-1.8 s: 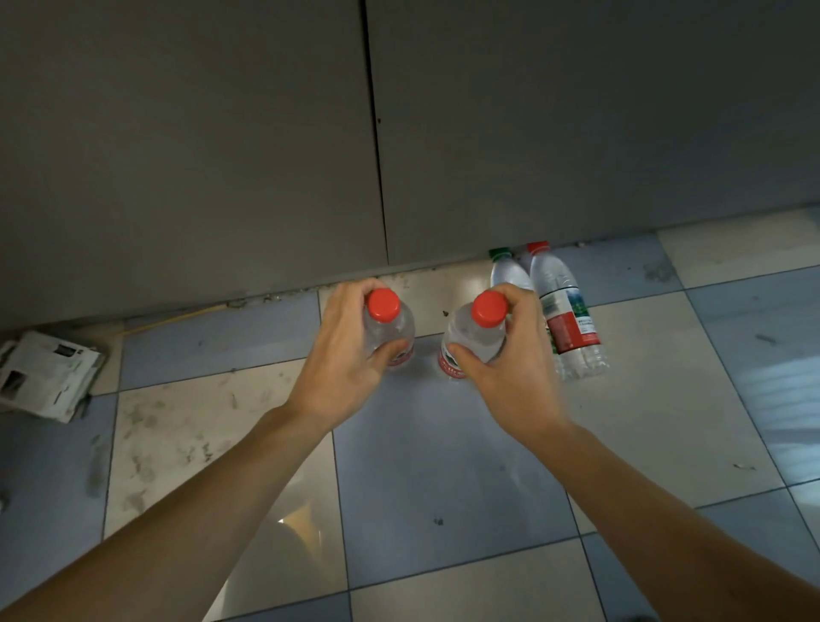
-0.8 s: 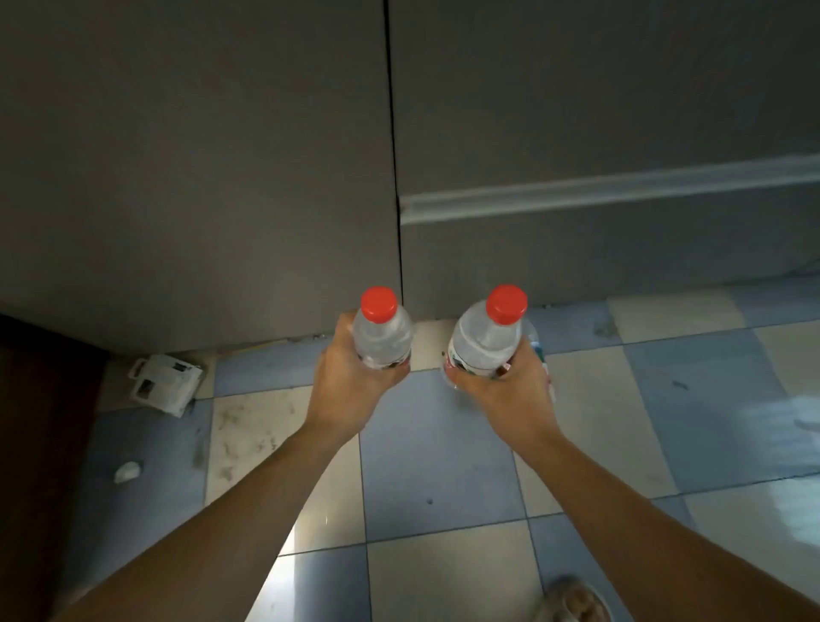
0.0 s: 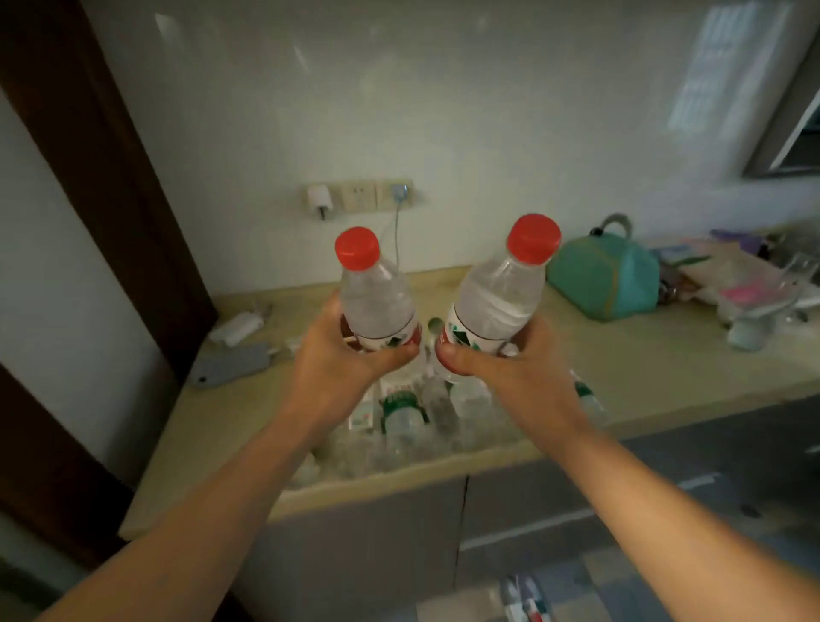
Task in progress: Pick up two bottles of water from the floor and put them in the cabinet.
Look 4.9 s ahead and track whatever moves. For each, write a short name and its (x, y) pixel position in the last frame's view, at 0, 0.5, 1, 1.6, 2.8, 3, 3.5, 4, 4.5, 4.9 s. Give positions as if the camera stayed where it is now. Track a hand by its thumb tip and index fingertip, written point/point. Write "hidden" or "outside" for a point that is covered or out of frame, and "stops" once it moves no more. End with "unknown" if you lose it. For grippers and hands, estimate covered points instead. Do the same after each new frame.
red-capped water bottle: (379, 308) outside outside outside hidden hidden hidden hidden hidden hidden
red-capped water bottle: (493, 301) outside outside outside hidden hidden hidden hidden hidden hidden
green-capped water bottle: (515, 603) (515, 603) (515, 603) (515, 603) (515, 603) (515, 603) (515, 603) (515, 603) (515, 621) outside
red-capped water bottle: (536, 603) (536, 603) (536, 603) (536, 603) (536, 603) (536, 603) (536, 603) (536, 603) (535, 615) outside
left hand: (419, 349)/(390, 304) outside outside outside (451, 215)/(456, 249) (507, 353)/(507, 379) (536, 554)/(525, 570) (523, 609)/(512, 606) (525, 618)/(506, 581) (538, 610)/(525, 592)
right hand: (443, 347)/(472, 304) outside outside outside (535, 252)/(518, 272) (585, 379)/(571, 391) (591, 599)/(588, 599) (556, 621)/(559, 621) (531, 621)/(545, 614) (537, 606)/(555, 603)

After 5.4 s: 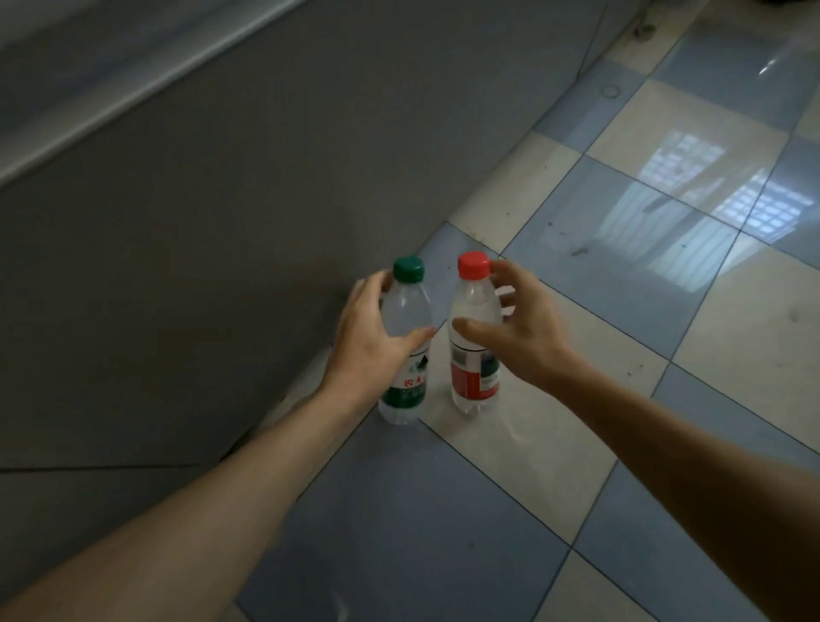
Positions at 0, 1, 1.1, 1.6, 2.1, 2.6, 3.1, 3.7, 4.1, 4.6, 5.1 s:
green-capped water bottle: (406, 344) (419, 336) (432, 317) hidden hidden hidden hidden hidden hidden hidden hidden
red-capped water bottle: (474, 336) (487, 332) (500, 312) hidden hidden hidden hidden hidden hidden hidden hidden
left hand: (433, 327)/(403, 274) (453, 363)/(413, 326) (466, 355)/(423, 313) unknown
right hand: (454, 321)/(473, 267) (460, 362)/(481, 317) (465, 353)/(490, 304) unknown

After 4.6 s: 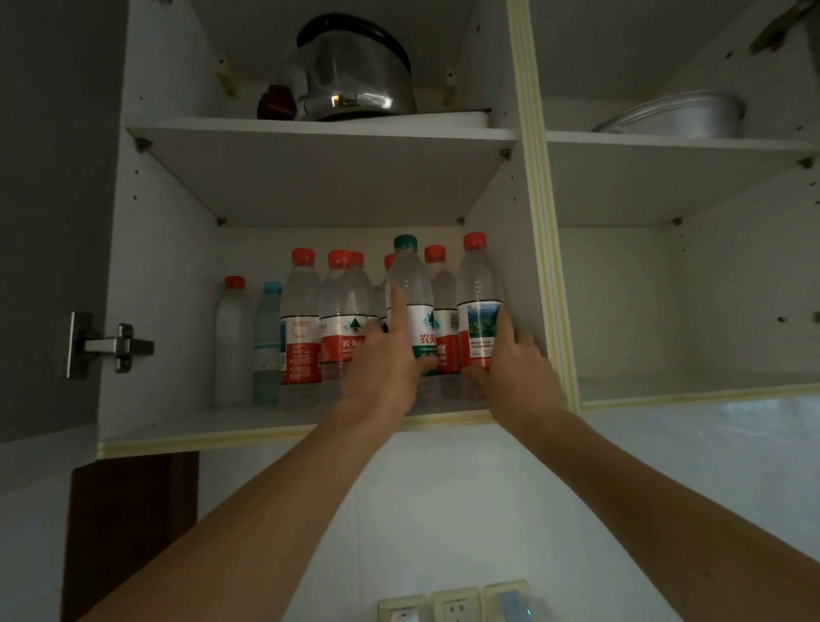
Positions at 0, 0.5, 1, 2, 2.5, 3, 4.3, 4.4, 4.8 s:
red-capped water bottle: (341, 331) (341, 331) (337, 331) (286, 338) (259, 340) (248, 340) (243, 330) stops
green-capped water bottle: (411, 323) (416, 324) (416, 324) (416, 324) (416, 324) (416, 324) (409, 321) (406, 322) (362, 325)
red-capped water bottle: (301, 327) (301, 327) (306, 327) (239, 337) (210, 340) (202, 342) (201, 335) stops
red-capped water bottle: (363, 321) (363, 321) (363, 321) (363, 321) (363, 321) (363, 321) (353, 326) (350, 326) (310, 327)
left hand: (435, 359)/(395, 278) (311, 278)/(292, 251) (317, 338)/(296, 293) (250, 325)/(253, 262) (228, 329)/(228, 266) (219, 328)/(220, 270) (375, 342)/(344, 260) (368, 341)/(341, 257) (338, 341)/(310, 253)
right hand: (466, 369)/(504, 307) (421, 326)/(431, 284) (323, 370)/(352, 294) (268, 373)/(296, 335) (245, 376)/(263, 350) (226, 377)/(245, 345) (398, 365)/(424, 277) (395, 366)/(421, 276) (353, 369)/(376, 280)

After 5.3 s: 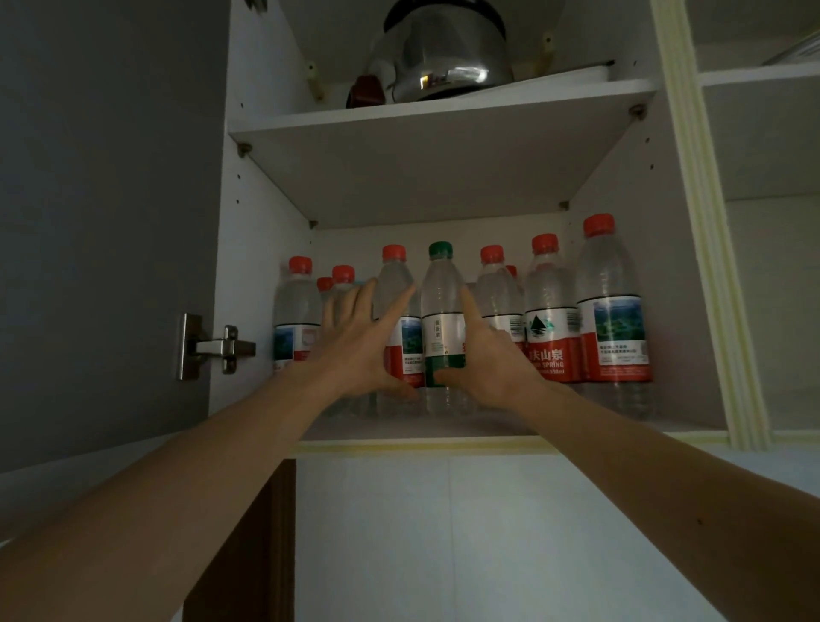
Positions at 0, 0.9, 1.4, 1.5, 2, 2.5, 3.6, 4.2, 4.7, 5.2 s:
red-capped water bottle: (552, 326) (552, 326) (552, 326) (552, 326) (552, 326) (555, 324) (551, 324) (538, 327) (532, 326) (528, 327)
red-capped water bottle: (498, 326) (498, 326) (498, 326) (499, 329) (501, 328) (495, 328) (490, 329) (486, 329) stops
left hand: (421, 392)/(407, 278) (409, 389)/(394, 294) (500, 333)/(476, 246) (510, 351)/(502, 258) (526, 352)/(514, 262) (501, 299)/(489, 244) (515, 305)/(501, 250) (508, 377)/(491, 274) (510, 380)/(488, 279) (472, 391)/(470, 282)
right hand: (432, 377)/(458, 279) (429, 376)/(450, 286) (563, 331)/(566, 269) (563, 375)/(571, 288) (578, 394)/(565, 300) (565, 393)/(544, 288) (552, 399)/(526, 286) (518, 281)/(512, 215) (507, 281)/(511, 242) (512, 284)/(513, 257)

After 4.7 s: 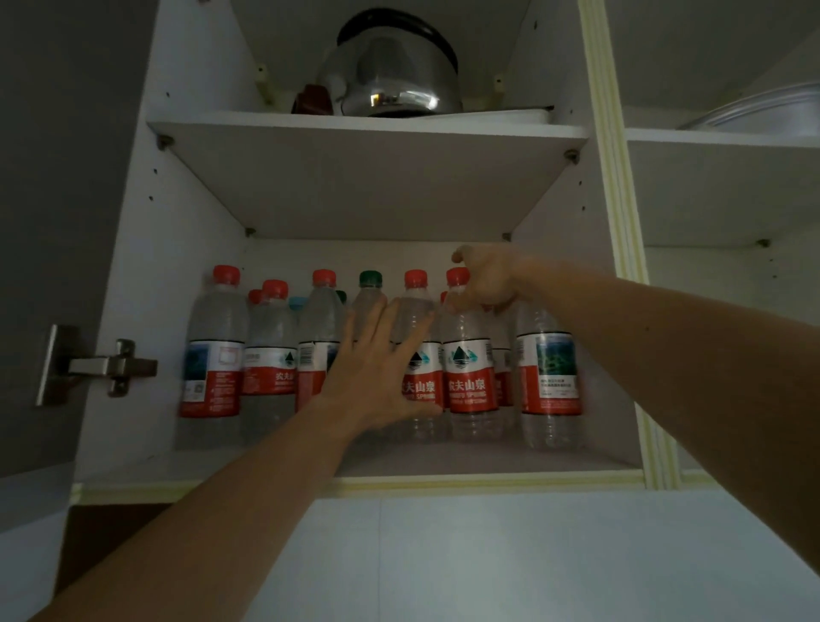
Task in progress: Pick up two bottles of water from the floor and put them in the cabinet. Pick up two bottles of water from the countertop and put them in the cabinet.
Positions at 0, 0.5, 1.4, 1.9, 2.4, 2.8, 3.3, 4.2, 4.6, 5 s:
red-capped water bottle: (547, 357) (547, 357) (545, 354) (527, 352) stops
left hand: (443, 410)/(426, 305) (404, 421)/(408, 307) (494, 417)/(491, 305) (499, 411)/(488, 310) (486, 424)/(484, 321) (475, 416)/(482, 325) (483, 368)/(475, 350) outside outside outside
right hand: (446, 308)/(452, 268) (450, 311)/(453, 284) (565, 408)/(512, 300) (542, 415)/(502, 317) (526, 417)/(507, 314) (512, 418)/(505, 326) (525, 405)/(525, 380) outside outside outside

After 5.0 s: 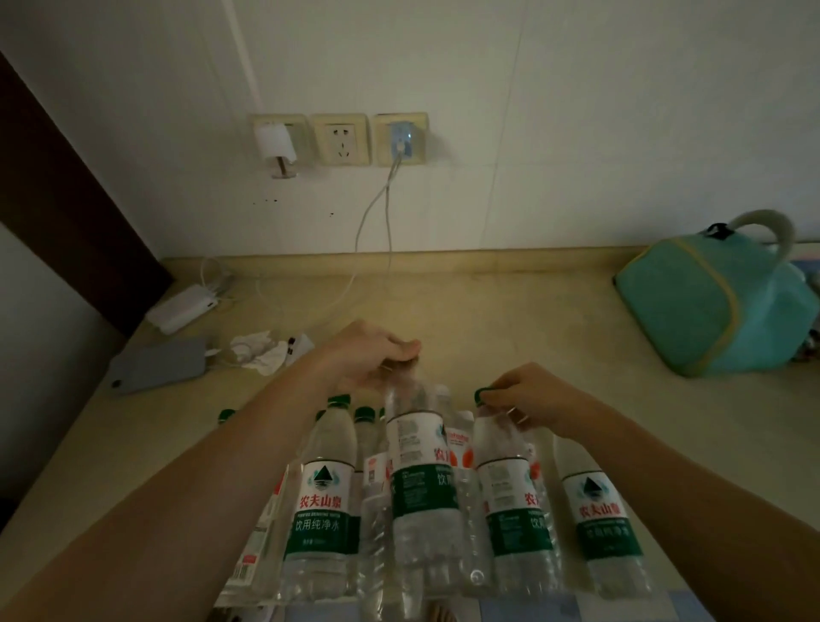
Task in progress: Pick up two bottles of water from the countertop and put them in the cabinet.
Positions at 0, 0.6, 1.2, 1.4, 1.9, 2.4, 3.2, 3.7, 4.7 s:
green-capped water bottle: (420, 464) (434, 297) (434, 311) (433, 307) (429, 311) (462, 175) hidden hidden hidden
green-capped water bottle: (511, 494) (502, 318) (493, 319) (490, 321) (487, 321) (595, 171) hidden hidden hidden
left hand: (422, 351)/(417, 360) (437, 222)/(435, 209) (441, 287)/(434, 265) (447, 301)/(430, 262) (451, 335)/(421, 303) (489, 233)/(450, 154) unknown
right hand: (478, 396)/(483, 402) (501, 272)/(503, 253) (486, 297)/(496, 280) (477, 331)/(498, 300) (464, 353)/(485, 326) (528, 234)/(583, 176) unknown

